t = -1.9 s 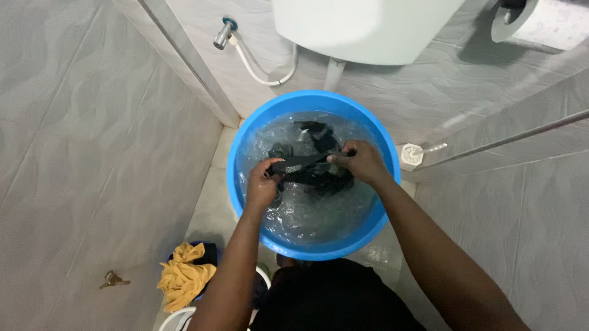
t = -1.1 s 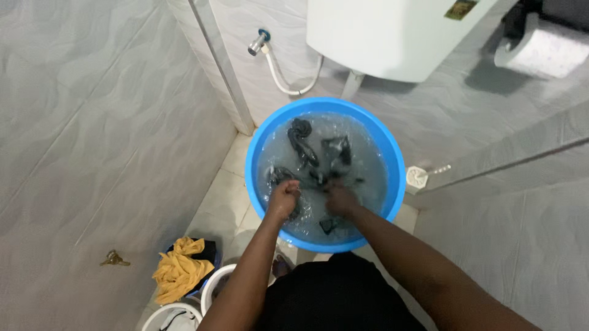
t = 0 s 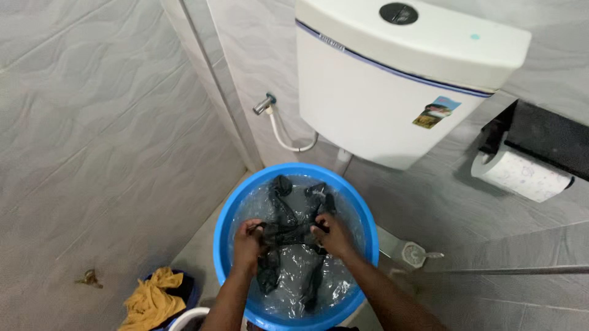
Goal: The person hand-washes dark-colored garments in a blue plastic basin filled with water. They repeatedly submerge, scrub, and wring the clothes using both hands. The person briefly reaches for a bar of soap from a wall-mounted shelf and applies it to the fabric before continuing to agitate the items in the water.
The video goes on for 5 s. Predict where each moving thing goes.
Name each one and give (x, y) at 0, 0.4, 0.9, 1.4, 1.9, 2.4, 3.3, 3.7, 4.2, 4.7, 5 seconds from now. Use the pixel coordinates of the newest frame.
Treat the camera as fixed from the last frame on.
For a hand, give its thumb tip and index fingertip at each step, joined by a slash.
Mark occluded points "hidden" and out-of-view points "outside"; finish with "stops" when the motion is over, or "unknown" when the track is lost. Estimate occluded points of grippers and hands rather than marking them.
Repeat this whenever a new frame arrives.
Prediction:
dark grey sock: (287, 234) hidden hidden hidden hidden hidden hidden hidden hidden (258, 260) (258, 260)
small pale yellow soap bar: hidden hidden hidden hidden hidden hidden hidden hidden hidden (297, 258) (290, 246)
left hand: (260, 230)/(263, 226) (269, 243)/(265, 233) (204, 120)/(200, 100) (1, 2)/outside outside outside outside outside outside (154, 246)/(159, 251) (142, 271)/(148, 276)
right hand: (313, 230)/(318, 222) (316, 257)/(313, 246) (318, 205)/(310, 193) (205, 10)/outside outside outside outside outside (240, 58)/(246, 56) (285, 243)/(286, 242) (279, 249)/(283, 248)

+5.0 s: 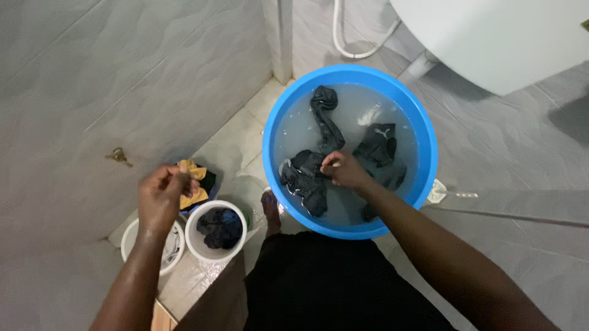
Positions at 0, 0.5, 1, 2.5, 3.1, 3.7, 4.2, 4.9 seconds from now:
dark grey sock: (304, 177) (306, 176) (319, 173) (339, 140) (342, 143) (330, 143) (334, 179) (351, 145)
small pale yellow soap bar: (335, 165) hidden hidden hidden (369, 154) hidden hidden hidden
left hand: (186, 167)/(193, 174) (178, 286)/(163, 287) (213, 284)/(205, 281) (327, 134)/(324, 131) (316, 142)/(315, 140) (313, 135)/(312, 136) (322, 191)/(325, 179) (313, 161)/(314, 155)
right hand: (322, 167)/(326, 167) (310, 204)/(309, 184) (326, 166)/(317, 167) (353, 133)/(352, 136) (357, 131)/(349, 126) (333, 132)/(332, 131) (346, 174)/(349, 165) (385, 120)/(380, 119)

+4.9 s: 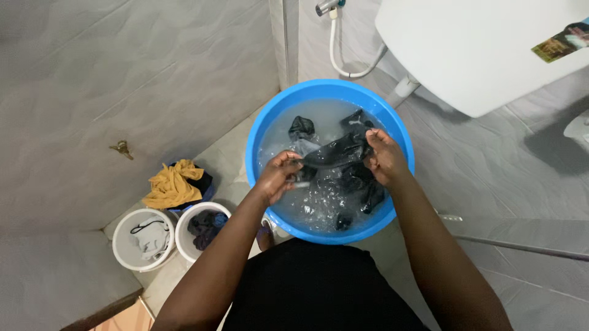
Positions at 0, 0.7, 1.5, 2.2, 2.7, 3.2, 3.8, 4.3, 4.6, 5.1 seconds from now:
dark grey sock: (333, 154) (310, 152) (312, 156) (313, 140) (296, 146) (314, 151) (313, 163) (315, 168) (292, 152) (302, 158)
left hand: (299, 167)/(300, 161) (313, 156)/(316, 150) (300, 147)/(301, 142) (313, 136)/(324, 132) (287, 143)/(304, 146) (287, 142)/(310, 142) (291, 136)/(305, 135) (302, 148)/(321, 136) (258, 135)/(320, 132) (277, 129)/(323, 138)
right hand: (368, 133)/(365, 133) (313, 133)/(305, 133) (316, 135)/(304, 135) (329, 125)/(317, 118) (298, 162)/(294, 134) (338, 130)/(312, 135) (324, 158)/(317, 152) (348, 145)/(346, 137) (295, 159)/(288, 136) (308, 171)/(300, 146)

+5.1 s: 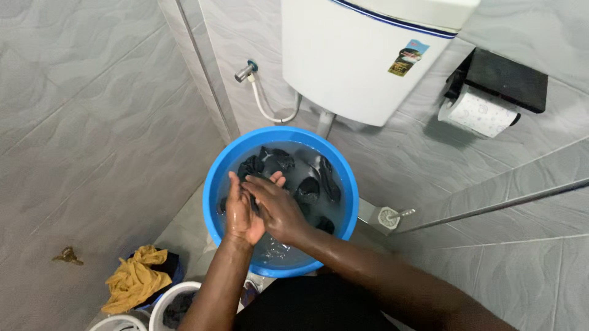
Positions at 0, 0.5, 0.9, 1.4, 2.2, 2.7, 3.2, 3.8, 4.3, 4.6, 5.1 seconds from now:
dark grey sock: (255, 195) (261, 188) (257, 189) (274, 198) (270, 196) (272, 192) (270, 200) (260, 206) (271, 201) (274, 200) (255, 210)
small pale yellow soap bar: hidden hidden hidden hidden hidden hidden hidden hidden hidden (296, 198) (392, 101)
left hand: (227, 177)/(270, 174) (237, 174)/(266, 168) (231, 176)/(260, 170) (269, 202)/(277, 188) (271, 193)/(273, 187) (249, 191)/(266, 188) (269, 194)/(278, 190) (261, 202)/(270, 204) (273, 195)/(271, 185) (268, 201)/(270, 183) (246, 207)/(247, 196)
right hand: (262, 204)/(249, 185) (267, 205)/(254, 191) (264, 208)/(242, 196) (265, 171)/(261, 183) (271, 176)/(268, 178) (254, 212)/(244, 199) (266, 184)/(261, 186) (257, 200)/(248, 197) (282, 180)/(280, 181) (294, 187)/(289, 192) (389, 103)/(392, 90)

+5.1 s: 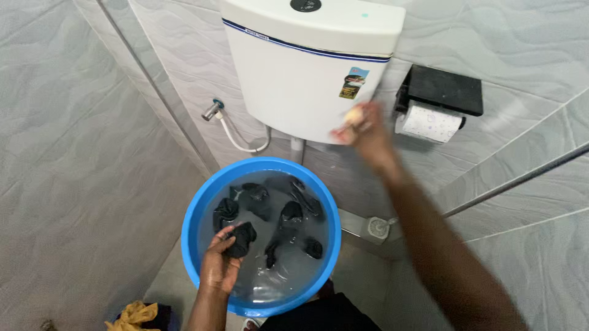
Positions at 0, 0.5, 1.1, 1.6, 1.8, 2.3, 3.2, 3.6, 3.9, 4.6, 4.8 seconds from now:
dark grey sock: (241, 239) (232, 254) (248, 215) (252, 208) (254, 223) (258, 232) (263, 245) (258, 217) (252, 239) (260, 238) (254, 229)
small pale yellow soap bar: (353, 116) (437, 76) (429, 83) stops
left hand: (231, 238)/(231, 227) (224, 252)/(226, 240) (244, 211)/(237, 201) (230, 214)/(245, 210) (242, 212)/(247, 203) (254, 215)/(263, 212) (252, 236)/(254, 235) (254, 216)/(262, 216) (254, 213)/(261, 214) (250, 239)/(258, 240) (250, 226)/(266, 229)
right hand: (351, 117)/(353, 105) (452, 74)/(457, 70) (261, 219)/(259, 209) (268, 214)/(251, 194) (261, 223)/(245, 215) (225, 255)/(226, 225) (271, 238)/(271, 233) (234, 246)/(235, 248) (245, 238)/(244, 232) (271, 237)/(271, 228) (252, 250)/(245, 240)

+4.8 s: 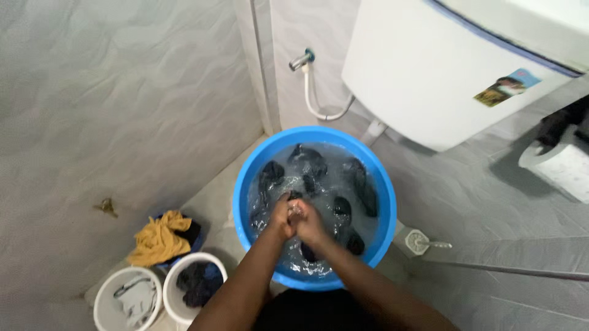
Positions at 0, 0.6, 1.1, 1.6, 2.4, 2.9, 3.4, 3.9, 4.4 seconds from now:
dark grey sock: (294, 199) (300, 221) (296, 207) (296, 207) (297, 207) (305, 198) (308, 210) (297, 218) (305, 221)
left hand: (290, 194)/(304, 202) (300, 192)/(309, 197) (286, 204)/(291, 207) (303, 188)/(316, 195) (281, 203)/(284, 200) (300, 185)/(304, 183) (301, 191)/(306, 202) (292, 197)/(301, 204) (302, 187)/(310, 195)
right hand: (289, 220)/(285, 208) (296, 182)/(305, 201) (306, 212)/(311, 201) (291, 200)/(293, 203) (316, 208)/(314, 200) (285, 216)/(287, 210) (315, 175)/(315, 174) (303, 209)/(302, 201) (297, 191)/(298, 187)

